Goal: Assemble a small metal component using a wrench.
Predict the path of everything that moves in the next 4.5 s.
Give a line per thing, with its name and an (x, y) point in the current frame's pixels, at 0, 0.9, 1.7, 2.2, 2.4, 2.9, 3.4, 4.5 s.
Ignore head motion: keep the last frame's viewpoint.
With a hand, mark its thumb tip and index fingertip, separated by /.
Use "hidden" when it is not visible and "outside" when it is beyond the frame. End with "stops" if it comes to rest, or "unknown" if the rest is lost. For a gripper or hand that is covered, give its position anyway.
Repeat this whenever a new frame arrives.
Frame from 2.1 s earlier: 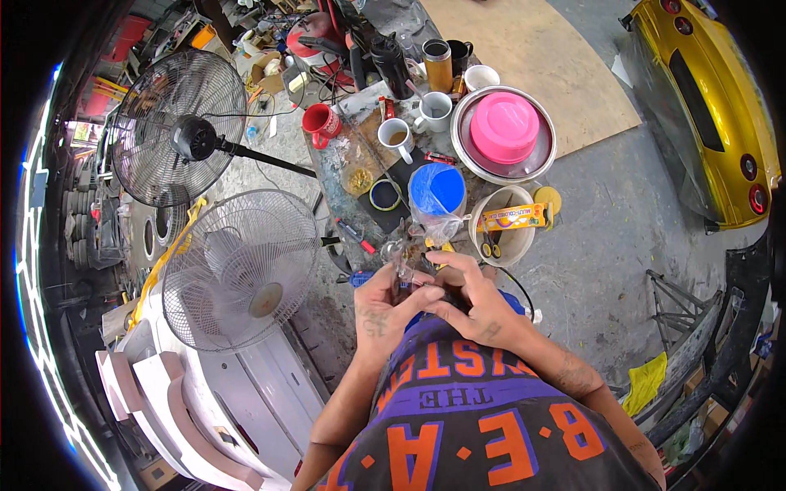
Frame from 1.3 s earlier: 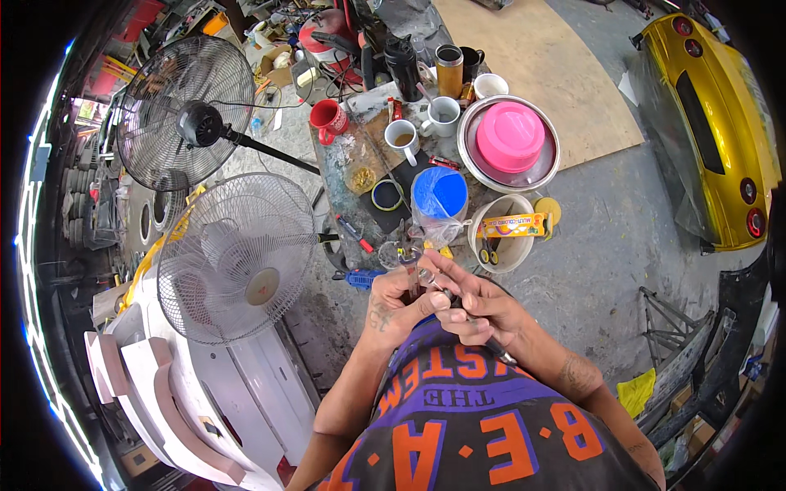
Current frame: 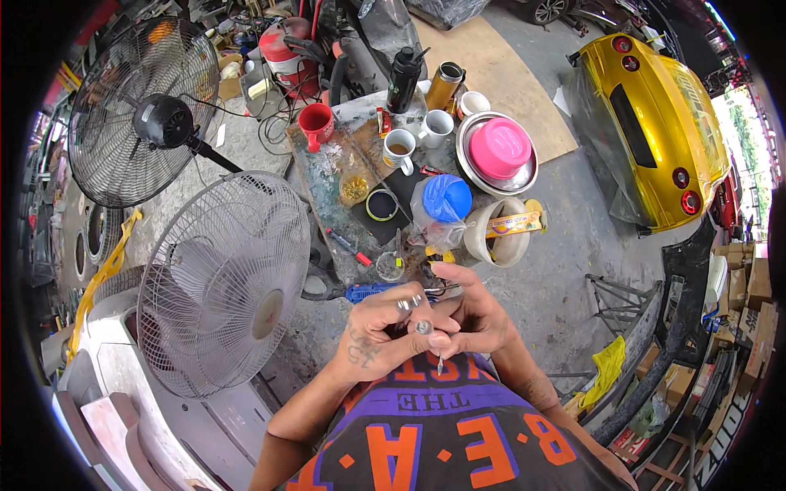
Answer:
silver open-end wrench: (407, 308) (352, 326) (375, 328) (363, 315) (361, 319) (336, 314) (364, 321) (438, 342)
black rotary tool handpiece: (437, 331) (460, 326) (456, 334) (447, 337) (446, 337) (447, 331) (458, 345) (475, 354)
small metal cylinder bit with thin shank: (422, 328) (422, 323) (414, 334) (401, 333) (397, 334) (370, 327) (401, 338) (464, 341)
left hand: (449, 345)/(446, 324) (432, 350)/(417, 314) (426, 341)/(422, 321) (420, 342)/(410, 324) (414, 338)/(407, 328) (395, 331)/(384, 326) (421, 346)/(410, 331) (466, 354)/(465, 322)
right hand: (444, 354)/(432, 263) (445, 354)/(430, 291) (438, 354)/(434, 323) (429, 357)/(421, 326) (428, 357)/(421, 327) (430, 357)/(423, 324) (451, 367)/(455, 338) (473, 371)/(474, 349)

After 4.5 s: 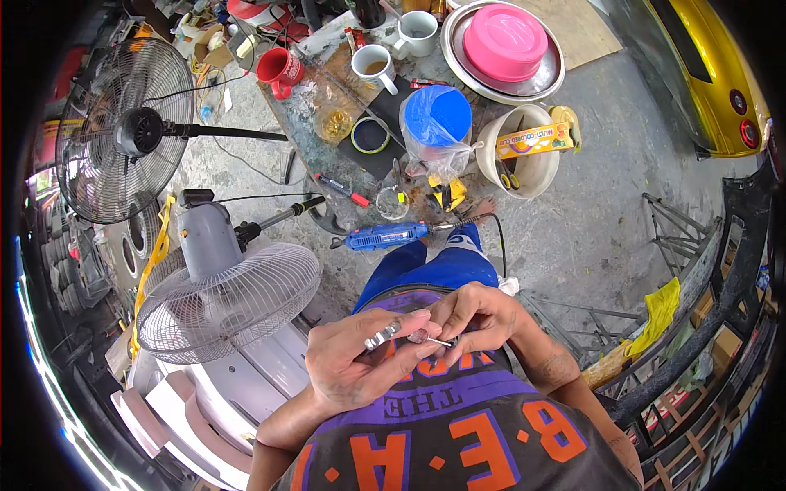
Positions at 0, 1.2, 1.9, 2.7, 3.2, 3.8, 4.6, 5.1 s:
silver open-end wrench: (379, 339) (398, 368) (367, 338) (375, 327) (388, 332) (403, 339) (399, 349) (399, 360)
black rotary tool handpiece: (452, 342) (429, 336) (406, 335) (411, 334) (420, 335) (430, 335) (439, 343) (440, 345)
left hand: (425, 351)/(419, 313) (400, 354)/(397, 335) (355, 348)/(355, 332) (370, 348)/(369, 329) (378, 352)/(376, 334) (378, 351)/(382, 333) (399, 364)/(390, 344) (383, 362)/(391, 343)
right hand: (449, 362)/(448, 338) (415, 359)/(417, 336) (384, 357)/(386, 334) (390, 351)/(386, 334) (397, 352)/(392, 333) (394, 346)/(402, 332) (408, 361)/(430, 339) (412, 361)/(421, 343)

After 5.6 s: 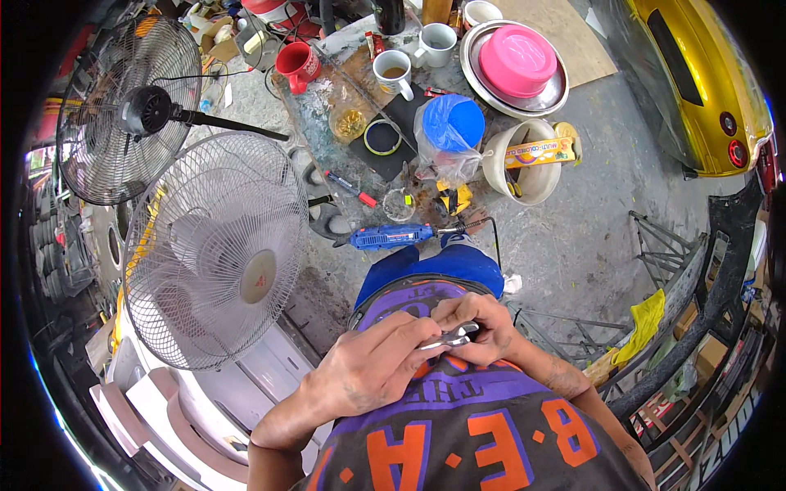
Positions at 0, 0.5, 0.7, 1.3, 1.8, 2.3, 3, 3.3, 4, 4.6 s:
silver open-end wrench: (445, 339) (421, 321) (447, 326) (525, 330) (533, 338) (531, 325) (511, 309) (495, 311) (474, 311) (472, 309)
black rotary tool handpiece: (470, 331) (487, 341) (503, 342) (525, 329) (520, 322) (527, 315) (516, 309) (509, 308) (494, 313) (490, 309)
small metal cylinder bit with thin shank: hidden (433, 335) (456, 340) hidden hidden hidden hidden hidden hidden hidden
left hand: (428, 351)/(433, 328) (445, 338)/(437, 324) (470, 343)/(464, 327) (531, 346)/(532, 315) (515, 346)/(536, 313) (504, 334)/(524, 310) (481, 319)/(510, 295) (474, 323)/(489, 302) (466, 318)/(473, 300) (463, 315)/(470, 296)
right hand: (438, 349)/(449, 330) (479, 349)/(488, 328) (492, 350)/(503, 334) (513, 338)/(527, 320) (508, 333)/(518, 315) (506, 332)/(512, 316) (491, 320)/(492, 306) (485, 322)/(483, 309) (475, 325)/(468, 308) (472, 321)/(467, 303)

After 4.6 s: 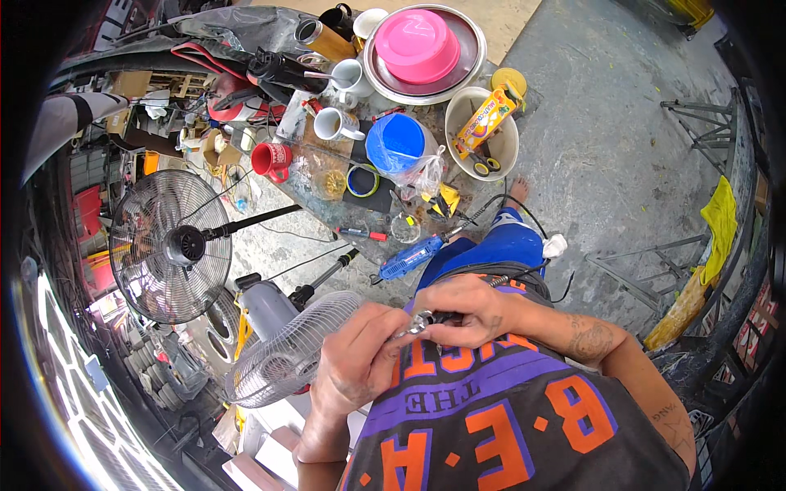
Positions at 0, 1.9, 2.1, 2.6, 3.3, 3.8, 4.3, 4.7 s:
silver open-end wrench: (413, 327) (410, 335) (406, 337) (400, 340) (362, 320) (376, 305) (314, 341) (281, 355)
black rotary tool handpiece: (445, 318) (437, 315) (433, 316) (431, 317) (430, 312) (435, 292) (443, 292) (444, 295)
small metal cylinder bit with thin shank: hidden hidden hidden hidden (394, 323) (400, 310) (407, 296) (407, 299)
left hand: (408, 333)/(402, 317) (392, 337)/(398, 317) (390, 342)/(397, 323) (397, 344)/(398, 323) (382, 336)/(370, 313) (362, 322)/(355, 297) (338, 345)/(329, 325) (333, 361)/(323, 334)
right hand: (427, 334)/(415, 320) (422, 332)/(413, 324) (417, 339)/(412, 326) (417, 335)/(404, 331) (417, 326)/(401, 322) (423, 305)/(403, 304) (428, 306)/(409, 304) (429, 309)/(410, 306)

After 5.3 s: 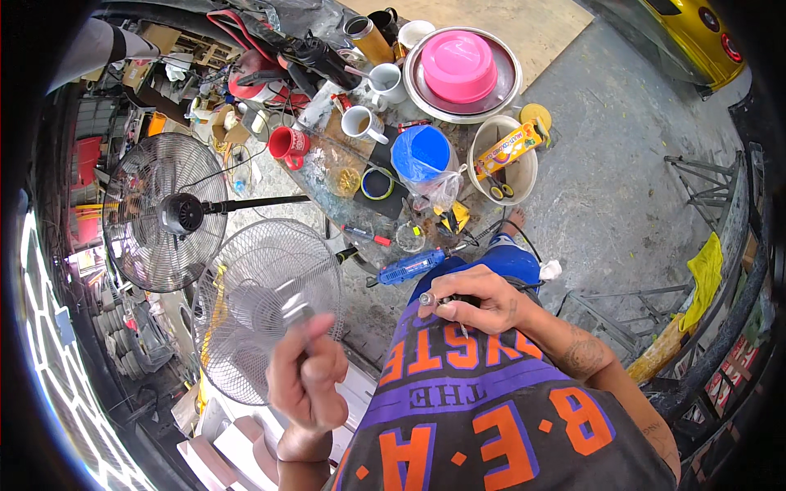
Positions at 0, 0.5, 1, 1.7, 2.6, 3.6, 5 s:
silver open-end wrench: (298, 317) (414, 303) (377, 295) (417, 316) (392, 371) (415, 329) (376, 292)
black rotary tool handpiece: (462, 300) (462, 301) (461, 306) (463, 316) (461, 315) (460, 322) (437, 300)
small metal cylinder bit with thin shank: (426, 298) (426, 303) (425, 307) (430, 323) (431, 324) (424, 333) (409, 298)
left hand: (341, 347)/(338, 315) (390, 337)/(384, 316) (382, 319)/(386, 307) (436, 330)/(424, 316) (420, 342)/(406, 334) (432, 343)/(422, 323) (431, 303)/(414, 294)
right hand: (445, 311)/(427, 306) (445, 310)/(425, 307) (442, 316)/(424, 312) (449, 325)/(429, 318) (448, 328)/(428, 323) (446, 338)/(424, 327) (418, 336)/(403, 260)

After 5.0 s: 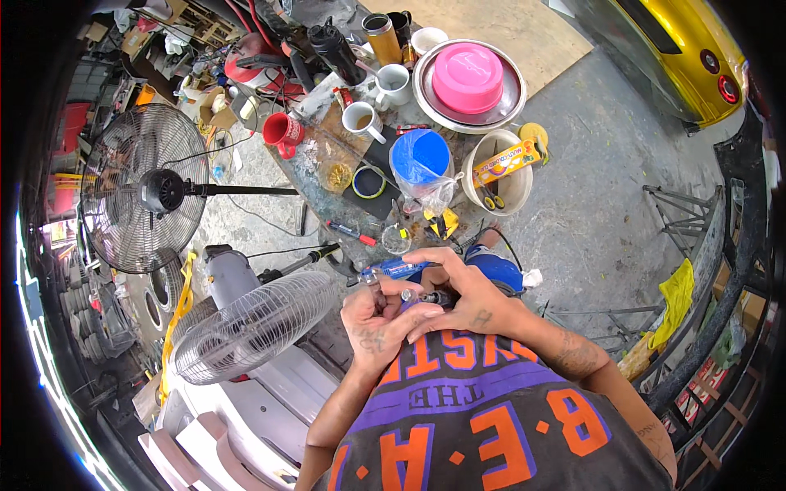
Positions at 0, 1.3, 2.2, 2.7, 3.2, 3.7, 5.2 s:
silver open-end wrench: (373, 287) (406, 306) (363, 336) (358, 327) (378, 273) (400, 281) (304, 421)
black rotary tool handpiece: (437, 298) (461, 313) (450, 325) (440, 330) (450, 291) (448, 292) (454, 304)
small metal cylinder bit with thin shank: (408, 296) (441, 322) (420, 336) (412, 335) (426, 274) (427, 281) (438, 301)
left hand: (429, 302)/(412, 292) (450, 321)/(450, 298) (434, 349)/(420, 316) (422, 341)/(414, 316) (364, 305)/(366, 292) (384, 314)/(378, 298) (379, 369)/(383, 360)
right hand: (416, 334)/(406, 257) (434, 360)/(417, 284) (425, 356)/(423, 304) (419, 361)/(423, 321) (420, 323)/(443, 303) (423, 327)/(436, 302) (431, 341)/(445, 316)

